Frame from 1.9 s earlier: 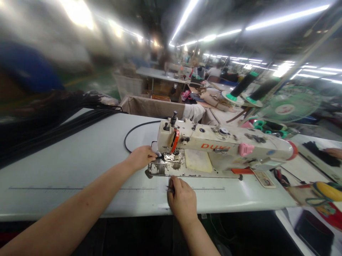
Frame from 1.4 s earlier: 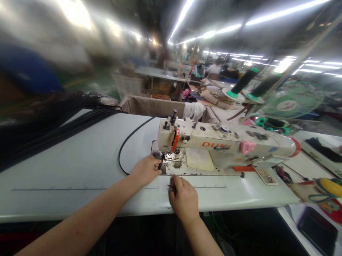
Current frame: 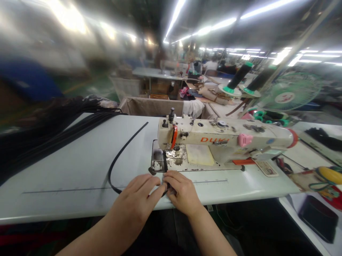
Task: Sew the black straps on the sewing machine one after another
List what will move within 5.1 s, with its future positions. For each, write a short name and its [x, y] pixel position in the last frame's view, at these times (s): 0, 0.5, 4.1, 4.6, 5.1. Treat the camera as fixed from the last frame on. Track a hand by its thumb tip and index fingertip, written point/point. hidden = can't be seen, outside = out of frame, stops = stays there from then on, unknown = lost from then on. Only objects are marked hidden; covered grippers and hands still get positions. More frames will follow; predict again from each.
black strap: [110, 178] [151, 176] [166, 163] [164, 156] [164, 155]
small thread snips: [172, 191] [176, 194] [267, 243] [263, 235] [259, 226]
left hand: [152, 197]/[164, 194] [159, 190]/[165, 173] [161, 181]/[168, 174] [163, 180]/[170, 174] [159, 169]/[168, 165]
right hand: [168, 185]/[162, 181] [170, 188]/[164, 185] [253, 225]/[248, 225] unknown

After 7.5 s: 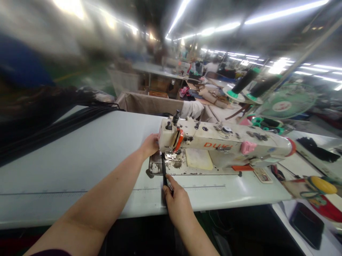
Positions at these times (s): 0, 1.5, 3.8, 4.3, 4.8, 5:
black strap: [164, 173] [162, 169] [160, 143] [162, 157] stops
small thread snips: [170, 186] [137, 172] hidden hidden hidden hidden
left hand: [164, 144]/[166, 141] [121, 173]/[119, 171] outside [24, 174]/[27, 166] [157, 176]/[163, 165] [159, 176]/[166, 166]
right hand: [166, 186]/[164, 173] [137, 166]/[133, 177] [166, 180]/[164, 167] [167, 183]/[164, 167] [166, 184]/[165, 168] [167, 182]/[168, 171]

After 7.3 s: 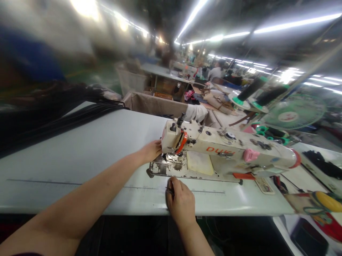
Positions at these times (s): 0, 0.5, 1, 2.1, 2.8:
black strap: [152, 143] [142, 133] [128, 142] [140, 161] [162, 180]
small thread snips: [171, 189] [171, 189] [170, 190] [172, 196] [171, 207]
left hand: [165, 149]/[169, 148] [159, 154]/[161, 151] [156, 157]/[158, 158] [157, 188]/[163, 182] [160, 194]/[168, 178]
right hand: [173, 188]/[170, 180] [173, 188]/[170, 182] [173, 189]/[169, 182] [170, 191]/[165, 176] [165, 199]/[161, 195]

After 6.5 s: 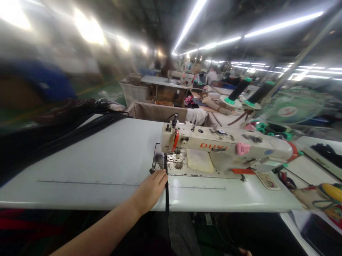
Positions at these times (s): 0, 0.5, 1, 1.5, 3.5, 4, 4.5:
black strap: [166, 169] [164, 159] [165, 158] [165, 158] hidden hidden [153, 134]
black strap: hidden hidden [204, 198] [188, 192] [166, 173] [166, 173] [165, 169]
small thread snips: hidden hidden hidden hidden [170, 194] [169, 191] [171, 184]
left hand: [163, 182]/[169, 177] [163, 182]/[169, 176] [162, 180]/[169, 176] [160, 169]/[167, 168] unknown

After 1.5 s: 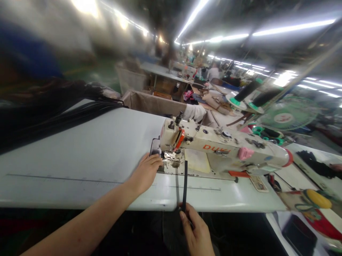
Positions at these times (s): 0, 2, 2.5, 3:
black strap: [162, 155] hidden hidden [151, 129]
black strap: [185, 193] [162, 172] [162, 171] [163, 168]
small thread snips: hidden [165, 193] [165, 190] [168, 184]
right hand: [182, 212]/[177, 202] [164, 191]/[163, 176] [164, 189]/[163, 176] [165, 181]/[164, 173]

